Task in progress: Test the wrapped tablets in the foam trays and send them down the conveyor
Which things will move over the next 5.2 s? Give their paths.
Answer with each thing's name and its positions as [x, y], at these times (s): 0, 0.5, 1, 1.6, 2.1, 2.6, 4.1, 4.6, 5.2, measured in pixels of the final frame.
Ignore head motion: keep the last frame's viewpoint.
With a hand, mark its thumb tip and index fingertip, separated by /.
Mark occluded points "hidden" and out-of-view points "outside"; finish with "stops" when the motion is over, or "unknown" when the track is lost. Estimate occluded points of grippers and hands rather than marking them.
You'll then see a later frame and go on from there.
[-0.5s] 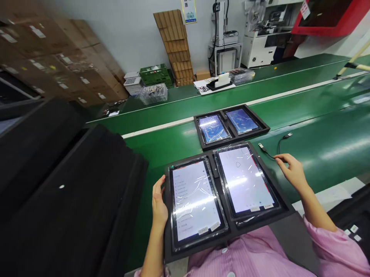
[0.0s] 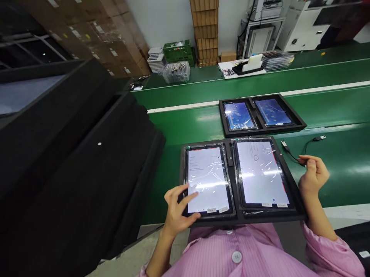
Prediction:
short black USB adapter cable: [291, 155] [291, 155] [291, 155] [291, 155] [291, 155] [291, 155] [291, 155] [291, 153] [296, 138]
short black USB adapter cable: [307, 144] [307, 144] [307, 144] [307, 144] [307, 144] [307, 144] [307, 144] [306, 144] [299, 140]
left hand: [199, 212]/[196, 190] [206, 215]/[204, 211] [203, 214]/[200, 216] [203, 213]/[202, 212] [203, 213]/[202, 205] [204, 213]/[207, 210] [200, 209]/[198, 201] unknown
right hand: [308, 160]/[298, 159] [308, 164]/[297, 165] [313, 166]/[302, 167] [301, 165]/[287, 163] [251, 174]/[241, 166] [250, 178]/[242, 170] [295, 161]/[293, 155] [298, 163]/[301, 163] [291, 143]/[298, 144]

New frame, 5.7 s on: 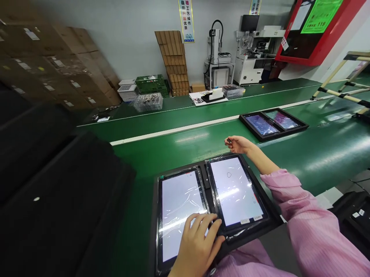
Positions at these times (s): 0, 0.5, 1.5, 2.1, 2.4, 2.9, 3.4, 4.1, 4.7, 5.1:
short black USB adapter cable: [229, 142] [214, 146] hidden [163, 162] [158, 173] [186, 198] [186, 204] [178, 180] [170, 159] [171, 171]
short black USB adapter cable: [230, 144] [212, 153] [233, 142] [219, 150] [217, 154] [217, 155] [225, 150] [216, 153] stops
left hand: [217, 231]/[221, 222] [209, 178]/[208, 165] [159, 150]/[159, 159] [163, 159]/[163, 160] [203, 179]/[196, 171] [227, 234]/[220, 211] [222, 223]/[223, 215] [190, 176]/[198, 160] [170, 186]/[158, 165] [183, 262]/[158, 226]
right hand: [224, 140]/[227, 143] [209, 154]/[212, 150] [229, 144]/[231, 142] [214, 156]/[216, 157] [215, 155]/[217, 156] [216, 156]/[217, 157] [215, 160]/[217, 157] [197, 148]/[198, 150] [161, 143]/[161, 141] [168, 175]/[170, 173]

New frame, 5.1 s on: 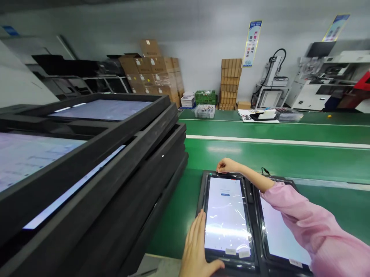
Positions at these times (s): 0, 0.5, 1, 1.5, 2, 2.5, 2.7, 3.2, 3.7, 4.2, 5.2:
short black USB adapter cable: [219, 171] [219, 171] [219, 172] [218, 173] [228, 171] stops
left hand: [213, 261]/[201, 213] [210, 258]/[199, 213] [210, 257]/[201, 214] [212, 253]/[199, 211] [219, 249]/[229, 251] [219, 251]/[220, 239] [223, 265]/[213, 228] [209, 263]/[211, 229] [220, 272]/[222, 237] [218, 257]/[220, 230] [207, 218]/[210, 198]
right hand: [217, 173]/[218, 172] [218, 172]/[218, 173] [218, 173]/[219, 174] [217, 175]/[217, 175] [273, 193]/[263, 182] [275, 230]/[266, 210] [273, 224]/[265, 204] [336, 234]/[322, 203] [319, 227]/[300, 201] [289, 214]/[283, 194] [305, 212]/[284, 200]

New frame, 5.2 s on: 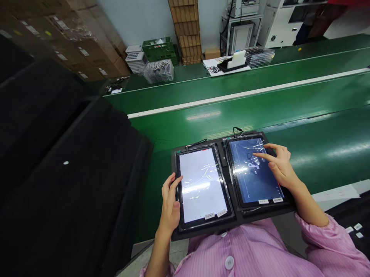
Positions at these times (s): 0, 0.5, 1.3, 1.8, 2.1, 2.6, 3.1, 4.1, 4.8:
left hand: [175, 203]/[181, 178] [177, 204]/[181, 178] [174, 211]/[179, 179] [184, 225]/[187, 192] [186, 222]/[187, 189] [178, 224]/[182, 188] [176, 225]/[182, 189] [179, 223]/[184, 188] [186, 220]/[189, 182]
right hand: [270, 164]/[253, 155] [280, 150]/[264, 142] [284, 149]/[274, 135] [289, 151]/[276, 137] [287, 152]/[272, 140] [287, 150]/[271, 141] [285, 149]/[269, 141] [257, 179]/[243, 167] [277, 163]/[263, 151]

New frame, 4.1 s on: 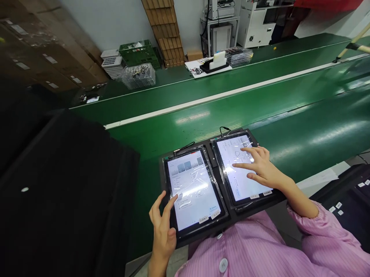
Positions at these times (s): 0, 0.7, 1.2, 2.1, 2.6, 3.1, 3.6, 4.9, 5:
left hand: [171, 233]/[175, 196] [178, 229]/[179, 188] [157, 218]/[170, 183] [157, 201]/[170, 173] [158, 199]/[155, 171] [174, 200]/[160, 178] [189, 213]/[167, 181] [178, 203]/[163, 181] [177, 203]/[164, 181]
right hand: [246, 176]/[233, 166] [262, 159]/[250, 148] [270, 149]/[254, 145] [270, 146]/[252, 144] [273, 146]/[266, 161] [241, 172]/[230, 163] [270, 160]/[255, 148] [276, 155]/[258, 149] [279, 154]/[260, 148]

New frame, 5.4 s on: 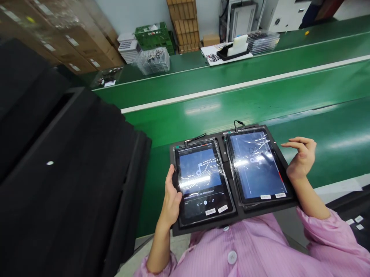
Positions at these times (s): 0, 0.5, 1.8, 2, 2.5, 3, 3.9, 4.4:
short black USB adapter cable: [197, 137] [197, 137] [182, 144] [183, 143] [238, 84] [238, 121] [280, 92] [288, 133]
short black USB adapter cable: [238, 122] [238, 122] [238, 122] [238, 122] [238, 122] [236, 128] [289, 128] [323, 156]
left hand: [178, 192]/[171, 169] [174, 191]/[170, 169] [165, 157]/[177, 142] [169, 158]/[179, 143] [167, 157]/[178, 141] [237, 203]/[236, 182] [216, 216]/[215, 203] [204, 215]/[209, 212]
right hand: [305, 156]/[281, 146] [305, 154]/[282, 145] [183, 144]/[189, 144] [184, 145]/[188, 143] [231, 51]/[226, 53] [230, 125]/[237, 132] [289, 100]/[291, 87] [290, 146]/[284, 144]

